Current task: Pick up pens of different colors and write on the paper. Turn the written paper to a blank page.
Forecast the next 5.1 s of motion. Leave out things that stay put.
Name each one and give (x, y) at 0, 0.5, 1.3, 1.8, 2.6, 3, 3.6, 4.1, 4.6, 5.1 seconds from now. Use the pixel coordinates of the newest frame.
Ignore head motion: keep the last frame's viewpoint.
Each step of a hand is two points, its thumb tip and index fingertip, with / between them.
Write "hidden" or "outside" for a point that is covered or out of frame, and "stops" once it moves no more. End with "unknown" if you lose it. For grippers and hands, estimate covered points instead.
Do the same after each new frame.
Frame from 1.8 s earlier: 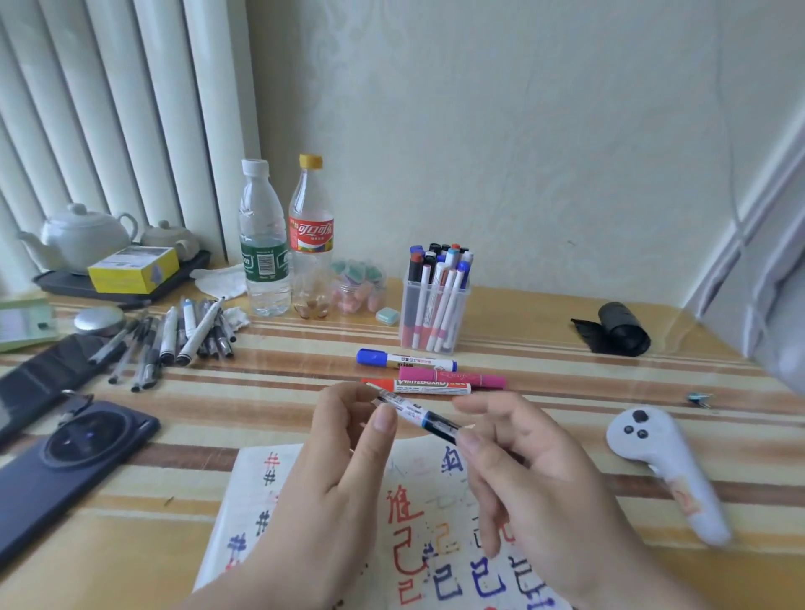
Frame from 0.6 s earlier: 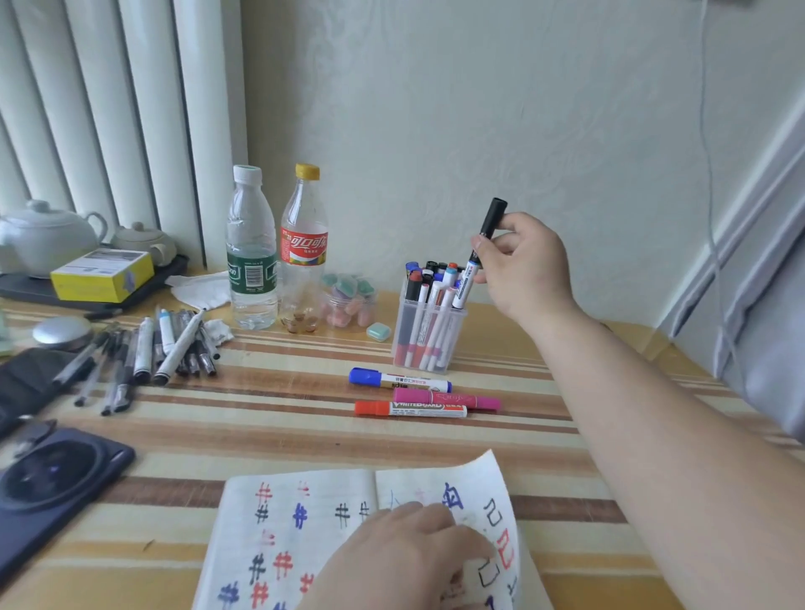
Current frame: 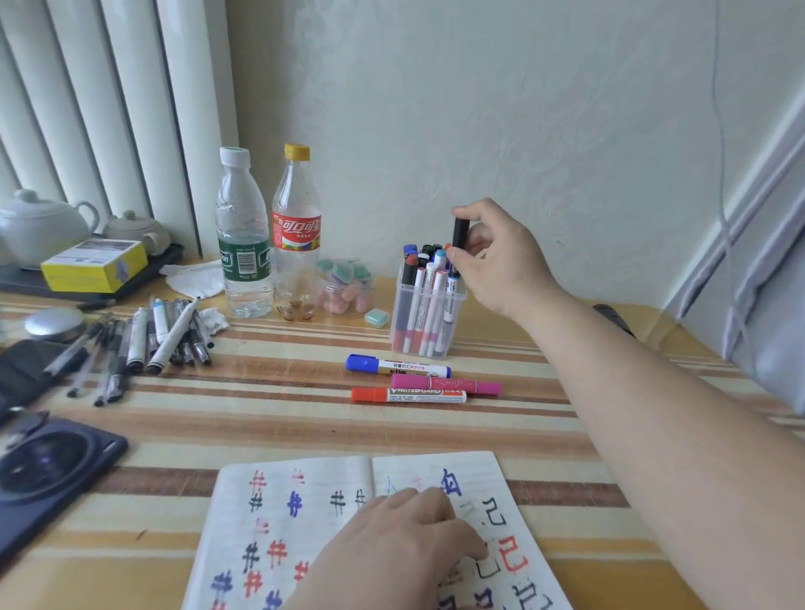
black-capped white marker: (455, 270) (455, 275) (448, 303) stops
lined notebook with colored writing: (374, 551) (374, 551) (374, 551) (374, 551) (374, 551) (375, 589) (378, 587) (385, 607) (384, 594) (385, 609)
left hand: (470, 571)/(504, 505) (471, 548)/(503, 503) (473, 543)/(506, 509) (460, 546)/(499, 513) (435, 505)/(419, 436) (432, 508)/(421, 440) (418, 501)/(417, 432) (349, 401)/(388, 403) (315, 412)/(315, 405) outside/(420, 590)
right hand: (453, 248)/(450, 216) (457, 245)/(458, 224) (459, 261)/(466, 277) (455, 270)/(449, 257) (439, 515)/(451, 440) (433, 506)/(458, 461) (459, 484)/(454, 430) (486, 457)/(422, 523) outside/(341, 572) (415, 533)/(408, 500)

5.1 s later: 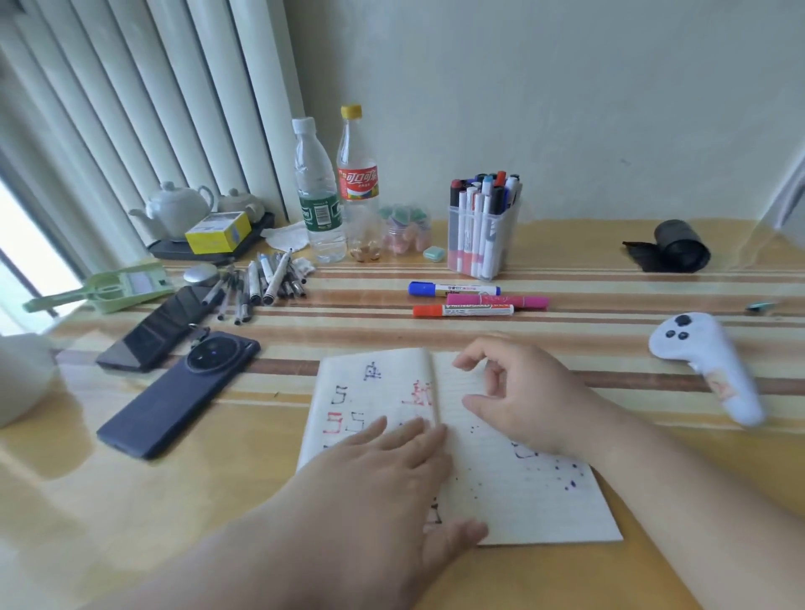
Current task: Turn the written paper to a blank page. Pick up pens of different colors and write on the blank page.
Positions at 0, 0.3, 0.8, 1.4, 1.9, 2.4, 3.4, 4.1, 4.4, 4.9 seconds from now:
red whiteboard marker: (463, 311) (463, 311) (463, 311) (463, 311) (463, 311) (469, 319) (493, 323) (510, 295) (505, 301) (486, 327)
left hand: (489, 513)/(464, 424) (447, 413)/(439, 355) (477, 495)/(452, 424) (444, 352)/(418, 355) (441, 351)/(418, 346) (433, 337)/(418, 312) (486, 339)/(482, 346) (457, 366)/(453, 324) (464, 364)/(470, 321) (456, 342)/(463, 346)
right hand: (462, 394)/(455, 369) (468, 380)/(441, 354) (473, 376)/(446, 346) (457, 377)/(440, 355) (497, 327)/(491, 297) (488, 322)/(490, 321) (494, 304)/(492, 335) (495, 319)/(466, 302) (476, 329)/(453, 321) (488, 338)/(471, 301)

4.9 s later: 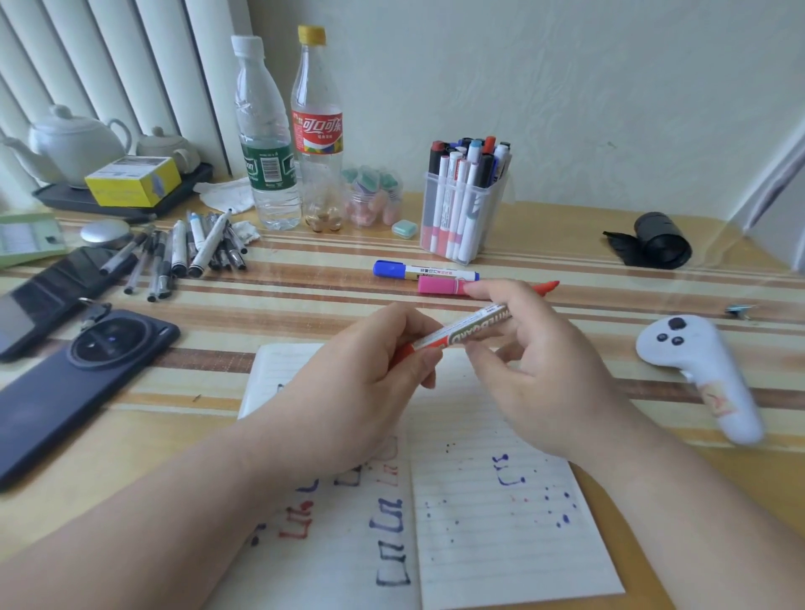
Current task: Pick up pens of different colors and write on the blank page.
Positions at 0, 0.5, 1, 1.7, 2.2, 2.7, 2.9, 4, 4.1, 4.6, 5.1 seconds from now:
red whiteboard marker: (472, 326) (459, 330) (554, 274) (538, 328) (530, 321) (518, 330) (520, 322) (512, 329) (512, 327) (508, 331) (514, 327)
left hand: (435, 343)/(443, 349) (405, 357)/(421, 344) (388, 263)/(404, 290) (463, 442)/(401, 344) (457, 432)/(405, 369) (461, 423)/(415, 369) (460, 419)/(416, 366) (465, 414)/(411, 371) (465, 414)/(412, 369) (470, 419)/(413, 369) (470, 422)/(413, 372)
right hand: (472, 339)/(457, 292) (470, 311)/(446, 316) (513, 282)/(498, 280) (471, 365)/(472, 375) (465, 363)/(465, 368) (448, 369)/(450, 368) (462, 366)/(459, 373) (448, 372)/(450, 376) (449, 370)/(450, 376) (444, 372)/(447, 379) (457, 372)/(462, 380)

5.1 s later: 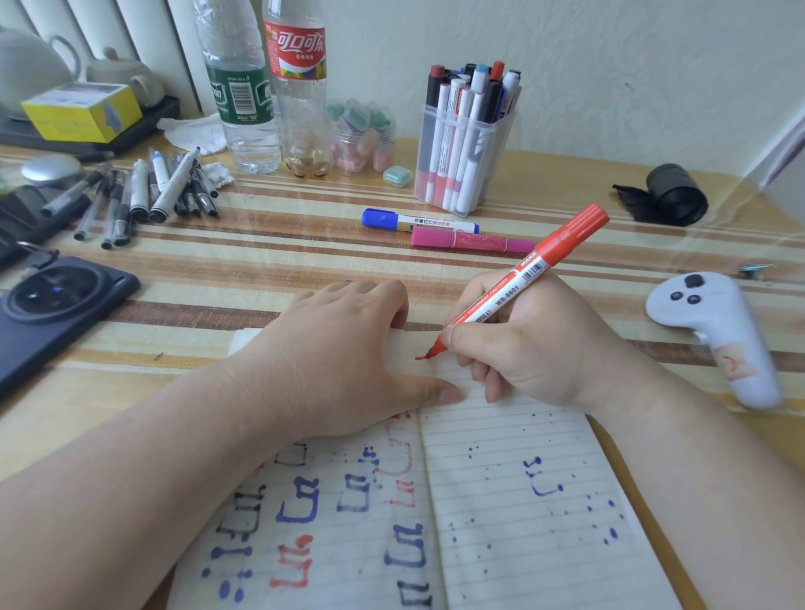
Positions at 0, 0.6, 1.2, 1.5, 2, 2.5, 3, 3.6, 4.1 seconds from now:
red whiteboard marker: (518, 280) (521, 280) (518, 285) (517, 287) (531, 277) (531, 276) (533, 273) (515, 269) (457, 341)
left hand: (468, 383)/(405, 329) (467, 385)/(406, 330) (470, 388)/(407, 328) (471, 389)/(408, 328) (470, 391)/(406, 332) (470, 391)/(406, 329) (471, 391)/(406, 330) (462, 411)/(419, 305) (440, 247)/(442, 264)
right hand: (454, 330)/(459, 339) (441, 327)/(447, 333) (450, 335)/(456, 344) (449, 338)/(454, 346) (450, 323)/(462, 328) (447, 323)/(457, 331) (462, 330)/(478, 337) (466, 282)/(521, 322) (402, 368)/(495, 386)

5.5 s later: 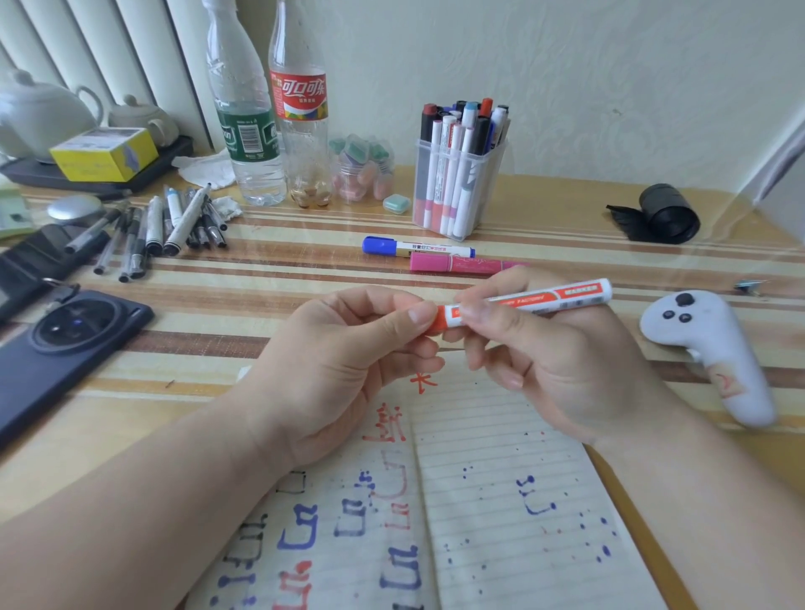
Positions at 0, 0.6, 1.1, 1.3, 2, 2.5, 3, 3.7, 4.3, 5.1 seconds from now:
red whiteboard marker: (509, 304) (431, 362) (433, 368) (435, 336) (466, 331) (450, 313) (437, 314) (538, 76) (511, 78) (487, 120)
left hand: (428, 315)/(436, 323) (389, 285)/(387, 342) (386, 304)/(395, 340) (405, 269)/(364, 288) (453, 378)/(441, 358) (436, 354)/(417, 354) (403, 270)/(391, 287) (409, 298)/(409, 292) (400, 296)/(398, 283) (438, 331)/(426, 341)
right hand: (471, 309)/(463, 311) (450, 344)/(466, 376) (451, 335)/(451, 373) (463, 335)/(444, 328) (446, 303)/(456, 257) (426, 329)/(432, 297) (459, 315)/(442, 300) (547, 33)/outside (522, 39)/(537, 0) (487, 77)/(487, 71)

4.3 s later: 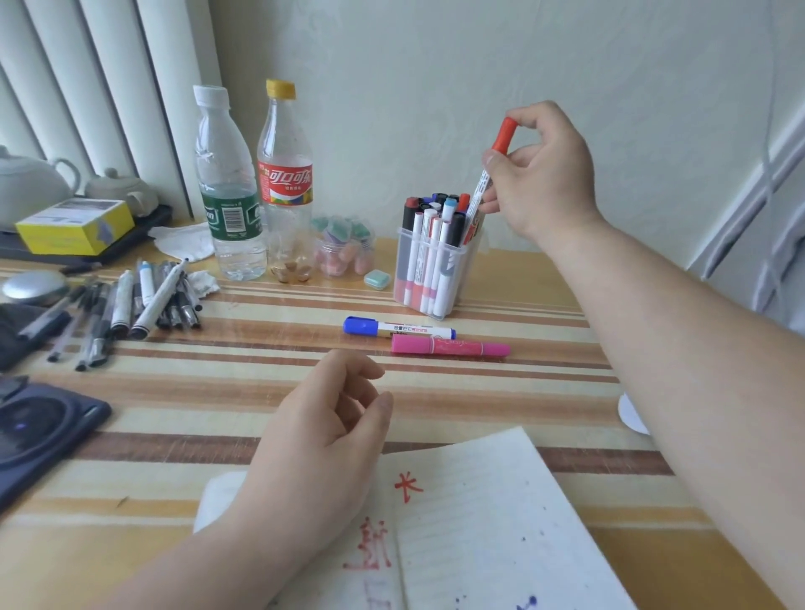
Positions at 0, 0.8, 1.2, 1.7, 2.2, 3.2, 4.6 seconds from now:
red whiteboard marker: (485, 180) (465, 214) stops
pink marker: (450, 346) (450, 346) (450, 346) (448, 351) (479, 389) (504, 434) (517, 423)
left hand: (385, 395)/(384, 384) (424, 434)/(412, 445) (423, 432)/(413, 449) (399, 415)/(403, 430) (405, 390)/(391, 357) (486, 456)/(464, 468) (395, 441)/(417, 360)
right hand: (495, 151)/(507, 122) (464, 180)/(464, 175) (461, 187)/(461, 174) (454, 364)/(459, 349) (488, 377)/(492, 376) (483, 424)/(466, 429) (456, 447)/(473, 451)

